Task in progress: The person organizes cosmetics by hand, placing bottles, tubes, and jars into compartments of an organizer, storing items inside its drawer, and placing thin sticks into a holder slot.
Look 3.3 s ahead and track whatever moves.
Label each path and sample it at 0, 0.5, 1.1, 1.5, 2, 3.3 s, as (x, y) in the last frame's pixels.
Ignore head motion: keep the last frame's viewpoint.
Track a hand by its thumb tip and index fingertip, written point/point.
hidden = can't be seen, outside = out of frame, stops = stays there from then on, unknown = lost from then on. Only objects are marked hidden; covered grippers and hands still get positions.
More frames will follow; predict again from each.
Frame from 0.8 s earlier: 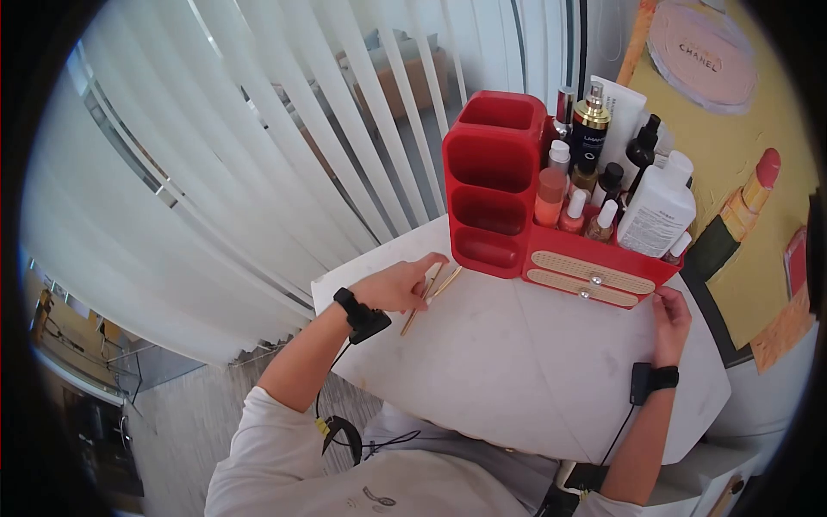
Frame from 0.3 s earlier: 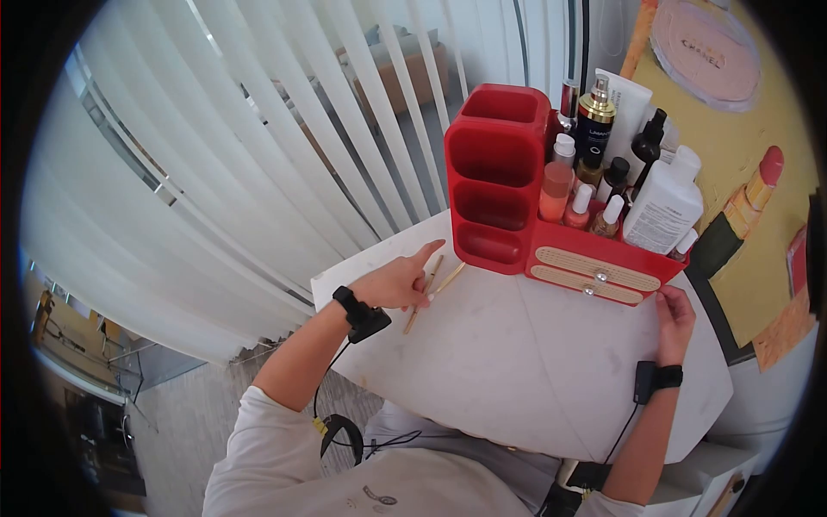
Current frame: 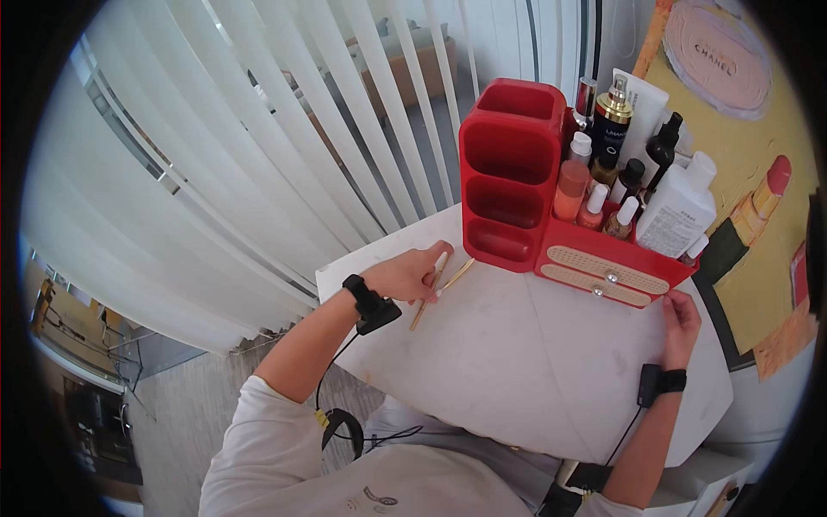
long thin gold cosmetic pencil: (429, 292) (418, 303) (486, 307) (509, 314) (479, 220) hidden
left hand: (435, 300)/(447, 262) (429, 294)/(444, 263) (488, 295)/(502, 239) (506, 296)/(519, 246) (468, 227)/(463, 192) (441, 293)/(439, 283)

